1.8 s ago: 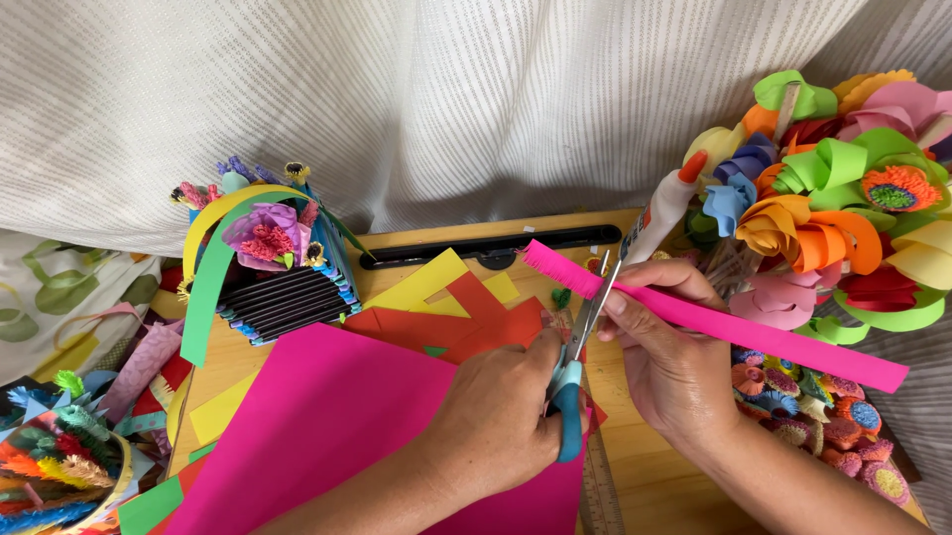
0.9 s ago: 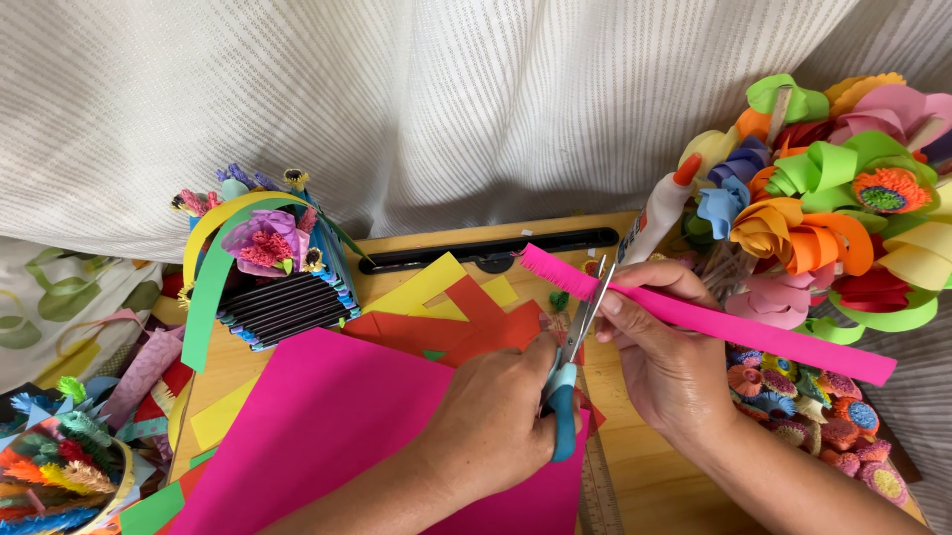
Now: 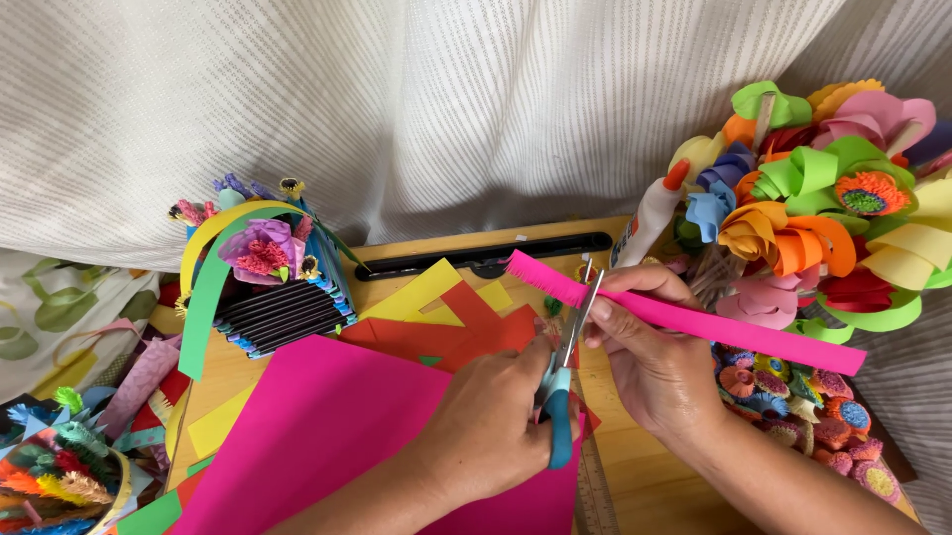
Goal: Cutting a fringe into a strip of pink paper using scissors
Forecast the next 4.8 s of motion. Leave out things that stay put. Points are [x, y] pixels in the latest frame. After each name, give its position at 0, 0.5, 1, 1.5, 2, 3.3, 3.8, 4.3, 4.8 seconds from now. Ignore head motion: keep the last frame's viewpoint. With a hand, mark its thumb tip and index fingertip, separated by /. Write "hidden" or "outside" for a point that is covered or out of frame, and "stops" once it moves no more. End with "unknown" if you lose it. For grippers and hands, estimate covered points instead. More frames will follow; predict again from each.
pink paper strip: [684, 320] [686, 318] [683, 317] [683, 317] [684, 319] [674, 315] [674, 316] [674, 314] [664, 313]
left hand: [574, 418]/[562, 376] [574, 421]/[559, 392] [557, 412]/[558, 384] [546, 406]/[552, 378] [543, 405]/[545, 375] [551, 408]/[550, 379] [541, 406]/[550, 365] [540, 409]/[544, 371] [586, 419]/[566, 380]

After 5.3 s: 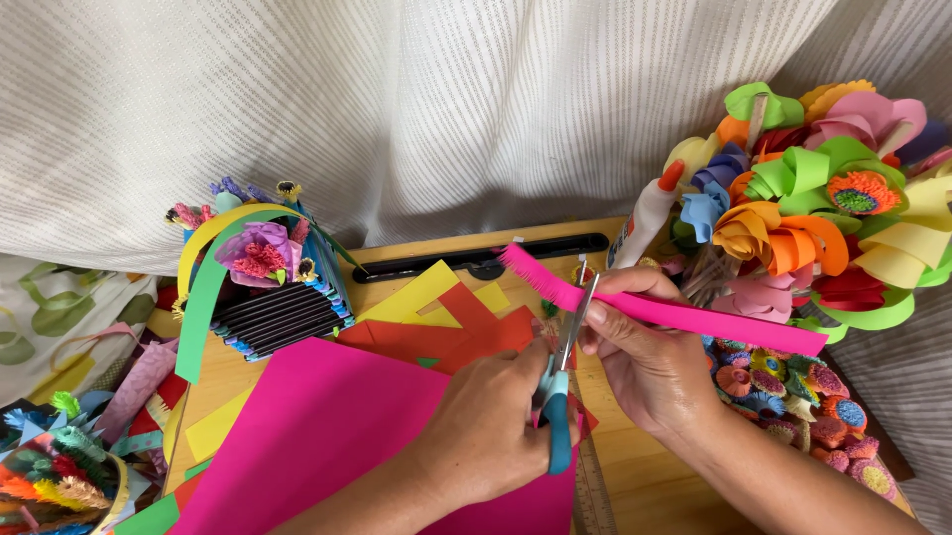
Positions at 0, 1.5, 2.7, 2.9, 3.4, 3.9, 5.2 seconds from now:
scissors with teal handles: [561, 364] [558, 362] [560, 363] [561, 364] [560, 366] [548, 361] [421, 256]
pink paper strip: [659, 314] [662, 315] [656, 311] [657, 314] [655, 313] [664, 292] [681, 342]
left hand: [573, 421]/[562, 379] [545, 409]/[546, 373] [548, 411]/[549, 381] [578, 416]/[554, 378] [575, 422]/[567, 381] [565, 430]/[561, 373] [501, 306]/[477, 265]
right hand: [591, 313]/[602, 295] [594, 312]/[602, 290] [592, 311]/[600, 288] [591, 316]/[601, 294] [590, 313]/[599, 292] [621, 289]/[632, 284] [604, 326]/[593, 308]

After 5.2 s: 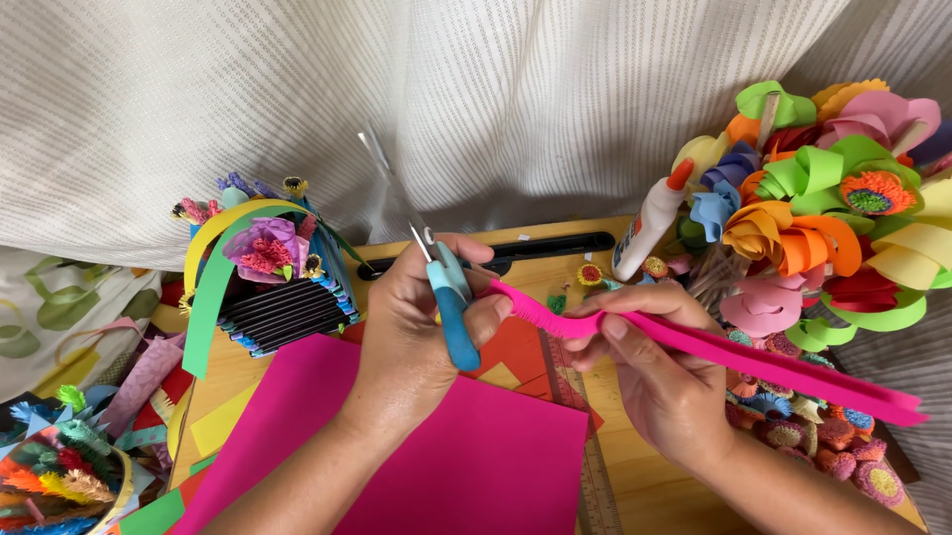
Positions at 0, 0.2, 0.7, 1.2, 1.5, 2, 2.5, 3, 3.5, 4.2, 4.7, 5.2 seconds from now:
scissors with teal handles: [430, 253] [454, 262] [550, 370] [553, 356] [558, 361] [524, 418] [513, 405] [519, 408] [521, 408] [508, 396] [515, 403] [525, 413]
pink paper strip: [693, 342] [712, 323] [736, 311] [708, 326] [696, 334] [658, 351] [638, 365] [636, 365] [635, 366] [635, 355] [639, 353] [645, 355]
left hand: [510, 304]/[487, 262] [521, 320]/[503, 281] [516, 421]/[506, 394] [558, 409]/[529, 377] [573, 410]/[552, 359] [538, 469]/[511, 428] [530, 455]/[508, 422] [535, 453]/[512, 420] [534, 454]/[507, 423] [533, 452]/[500, 426] [535, 455]/[510, 421] [537, 458]/[507, 428]
right hand: [614, 325]/[604, 307] [628, 302]/[624, 294] [648, 284]/[659, 273] [622, 304]/[631, 290] [612, 315]/[620, 300] [577, 337]/[585, 327] [558, 356]/[558, 343] [552, 362]/[562, 340] [553, 365]/[566, 341] [580, 350]/[560, 335] [569, 346]/[574, 328] [574, 348]/[583, 328]

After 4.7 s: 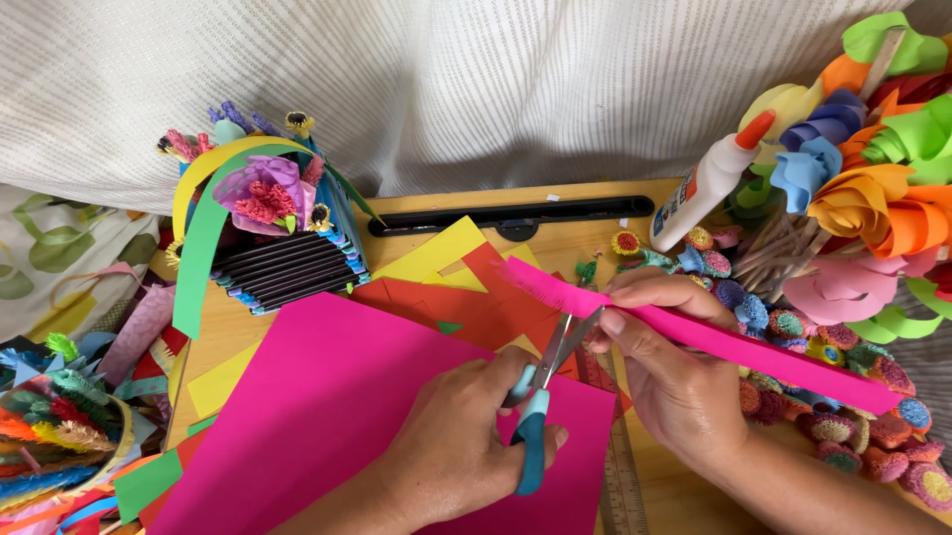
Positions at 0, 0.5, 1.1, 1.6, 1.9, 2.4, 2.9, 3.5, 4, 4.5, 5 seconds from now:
pink paper strip: [695, 334] [702, 337] [686, 333] [697, 318] [697, 313] [668, 325] [650, 327] [644, 330] stops
left hand: [562, 435]/[535, 397] [562, 438]/[531, 405] [566, 439]/[536, 398] [569, 437]/[540, 398] [571, 443]/[535, 410] [570, 447]/[531, 421] [572, 446]/[531, 420] [573, 440]/[531, 418] [575, 442]/[530, 422] [568, 437]/[537, 414] [565, 436]/[534, 411]
right hand: [610, 322]/[619, 302] [616, 324]/[630, 303] [609, 322]/[618, 295] [613, 317]/[622, 292] [628, 310]/[619, 280] [612, 320]/[603, 292] [595, 329]/[596, 301] [593, 335]/[593, 307] [585, 339]/[595, 318] stops

